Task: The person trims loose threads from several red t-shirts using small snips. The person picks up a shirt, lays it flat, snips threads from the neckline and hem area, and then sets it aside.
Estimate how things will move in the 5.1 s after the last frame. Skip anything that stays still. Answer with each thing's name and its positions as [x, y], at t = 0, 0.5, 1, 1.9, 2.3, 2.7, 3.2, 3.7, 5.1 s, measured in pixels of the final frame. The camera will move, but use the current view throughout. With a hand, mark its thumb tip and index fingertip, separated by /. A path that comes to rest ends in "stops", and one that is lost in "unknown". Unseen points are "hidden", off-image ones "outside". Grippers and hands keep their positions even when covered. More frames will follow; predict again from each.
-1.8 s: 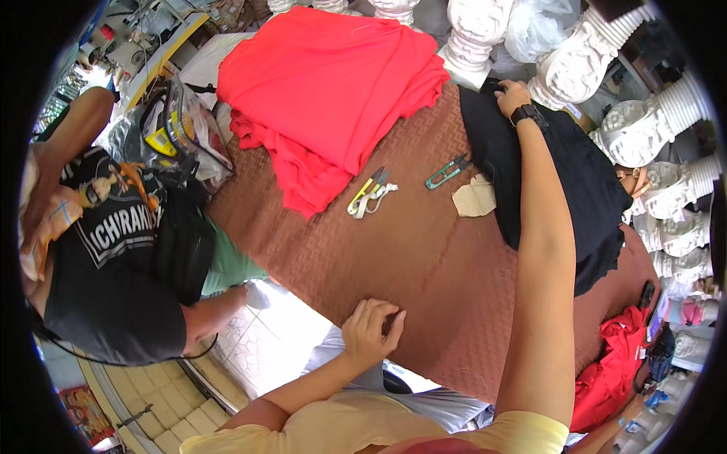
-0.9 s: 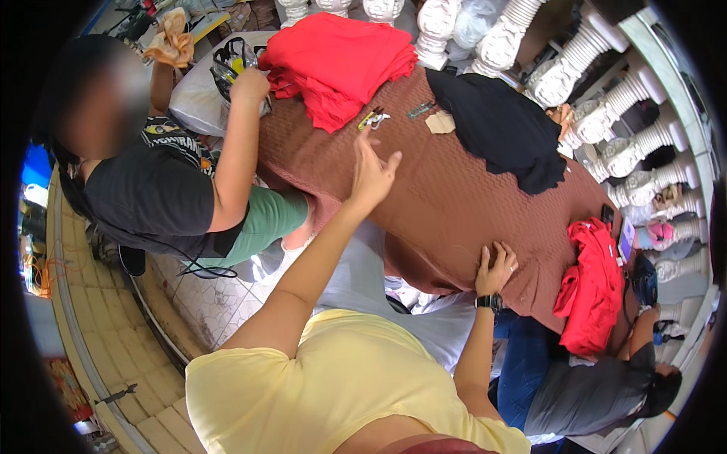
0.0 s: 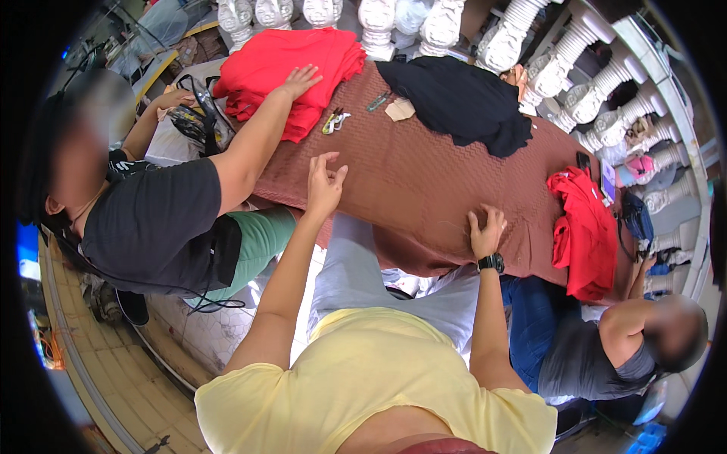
bundle of red t-shirts: [290, 68] [290, 68] [415, 123] [416, 149] [422, 149] [422, 145] [417, 140] [459, 106] [471, 182]
left hand: [344, 167]/[337, 154] [350, 162]/[333, 147] [331, 136]/[348, 123] [453, 213]/[419, 144] [424, 135]/[419, 108] [455, 170]/[429, 123] [424, 142]/[422, 125] [395, 30]/[458, 35] [533, 47]/[550, 38]
right hand: [474, 215]/[482, 206] [431, 148]/[426, 147] [522, 162]/[502, 136] [440, 204]/[445, 152] [467, 153]/[459, 139] [465, 144]/[450, 143] [449, 131]/[452, 112] [515, 73]/[511, 54] [541, 142]/[537, 86]

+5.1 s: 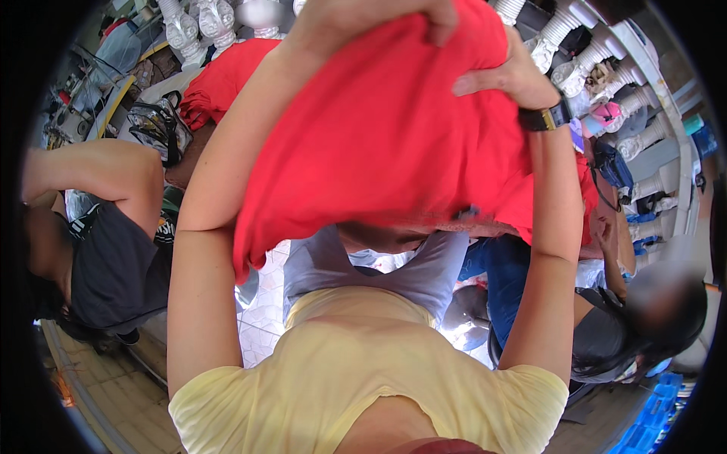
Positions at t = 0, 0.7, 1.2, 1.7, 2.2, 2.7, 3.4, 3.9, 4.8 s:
bundle of red t-shirts: [392, 136] [406, 170] [376, 166] [373, 171] [399, 161] [390, 175] [391, 169] [386, 175] [390, 170]
teal thread snips: hidden [313, 77] [305, 77] [302, 77] [426, 163] [447, 193] [470, 228] [475, 236] [419, 219]
left hand: outside [280, 135]/[296, 99] [316, 82]/[316, 70] [303, 78]/[295, 76] [375, 169]/[369, 138] [335, 139]/[312, 119] [326, 174]/[328, 164] [321, 214]/[323, 180] [405, 190]/[400, 184]
right hand: [462, 84]/[449, 32] [527, 186]/[544, 146] [425, 169]/[447, 153] [421, 166]/[443, 152] [425, 154]/[409, 148] [461, 199]/[477, 203] [450, 218]/[455, 214] [453, 230]/[460, 226] [411, 199]/[407, 204]

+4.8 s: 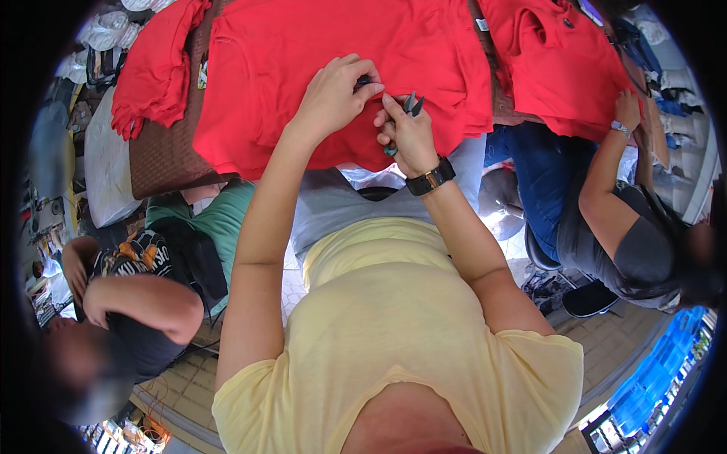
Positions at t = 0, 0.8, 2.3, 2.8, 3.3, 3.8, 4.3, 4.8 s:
bundle of red t-shirts: [346, 68] [348, 67] [354, 74] [348, 73] [345, 86] [339, 92] [339, 97] [335, 87]
teal thread snips: [404, 117] [407, 117] [399, 130] [400, 126] [473, 141] [418, 145] [380, 139] [373, 135]
left hand: [376, 85]/[367, 80] [389, 77]/[382, 78] [381, 112]/[379, 110] [381, 113]/[379, 111] [364, 219]/[375, 191] [316, 157]/[301, 125] [332, 135]/[330, 127] [332, 122]/[329, 114]
right hand: [387, 94]/[385, 101] [387, 101]/[384, 105] [400, 101]/[383, 129] [397, 97]/[389, 124] [436, 129]/[454, 127] [387, 143]/[394, 135] [354, 131]/[349, 139] [347, 128]/[347, 130]

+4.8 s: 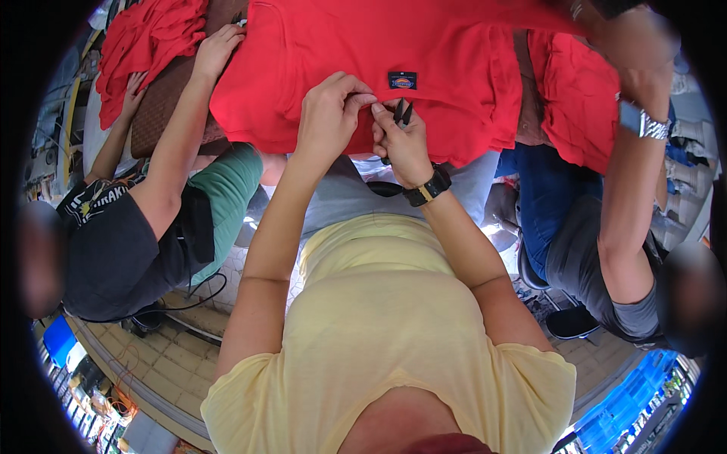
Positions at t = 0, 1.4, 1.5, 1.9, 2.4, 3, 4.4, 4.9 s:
bundle of red t-shirts: [375, 62] [381, 65] [386, 64] [390, 71] [389, 68] [382, 54] [377, 60] [377, 60]
teal thread snips: [401, 117] [363, 117] [363, 116] [488, 146] [527, 69] [369, 61] [364, 99] [369, 105]
left hand: [364, 96]/[362, 88] [348, 97]/[348, 100] [347, 95]/[347, 95] [316, 150]/[314, 124] [311, 53]/[308, 45] [316, 51]/[317, 27] [348, 75]/[347, 76] [353, 86]/[354, 86]
right hand: [378, 105]/[376, 107] [361, 89]/[351, 113] [360, 87]/[351, 112] [460, 128]/[480, 120] [511, 53]/[518, 53] [333, 64]/[337, 58] [365, 76]/[353, 103] [362, 77]/[359, 102]

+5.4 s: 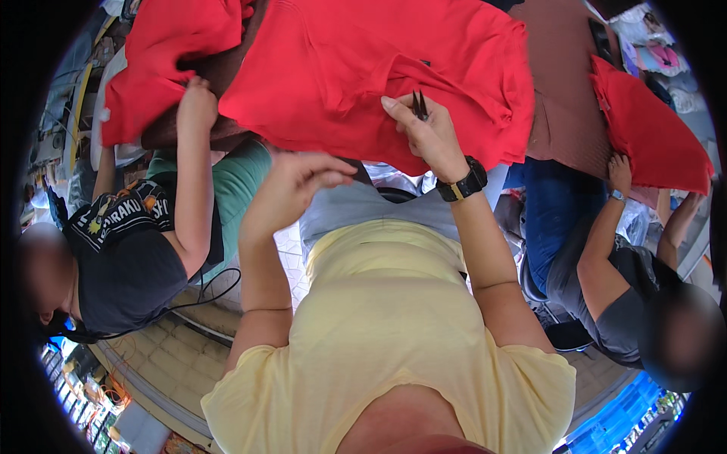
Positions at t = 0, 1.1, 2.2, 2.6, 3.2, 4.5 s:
bundle of red t-shirts: [381, 74] [382, 66] [369, 69] [368, 61] [370, 60] [376, 64]
teal thread snips: [420, 110] [409, 92] [412, 99] [407, 93] [391, 96] [387, 98]
left hand: [340, 171]/[339, 162] [358, 88]/[358, 89] [346, 148]/[336, 128] [345, 83]/[348, 76] [339, 81]/[336, 79] [344, 90]/[346, 84]
right hand: [386, 101]/[393, 116] [387, 77]/[385, 85] [383, 93]/[389, 112] [377, 87]/[381, 75] [365, 92]/[369, 75] [363, 98]/[370, 87]

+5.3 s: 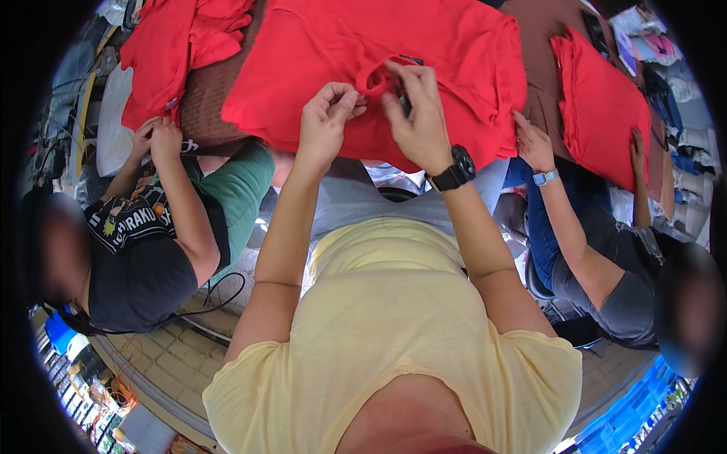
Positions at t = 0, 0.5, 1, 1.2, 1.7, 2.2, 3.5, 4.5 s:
teal thread snips: [403, 100] [369, 114] [378, 120] [382, 121] [388, 123] [415, 112] [419, 90] outside
left hand: [351, 91]/[359, 92] [351, 96]/[356, 95] [363, 102]/[363, 101] [367, 104]/[366, 102] [368, 105]/[368, 104] [362, 133]/[350, 112] [364, 86]/[366, 73] [294, 11]/[272, 1]
right hand: [386, 90]/[389, 72] [377, 104]/[369, 134] [377, 98]/[370, 127] [375, 97]/[375, 125] [373, 95]/[377, 122] [375, 112]/[389, 95] [394, 82]/[391, 78] outside

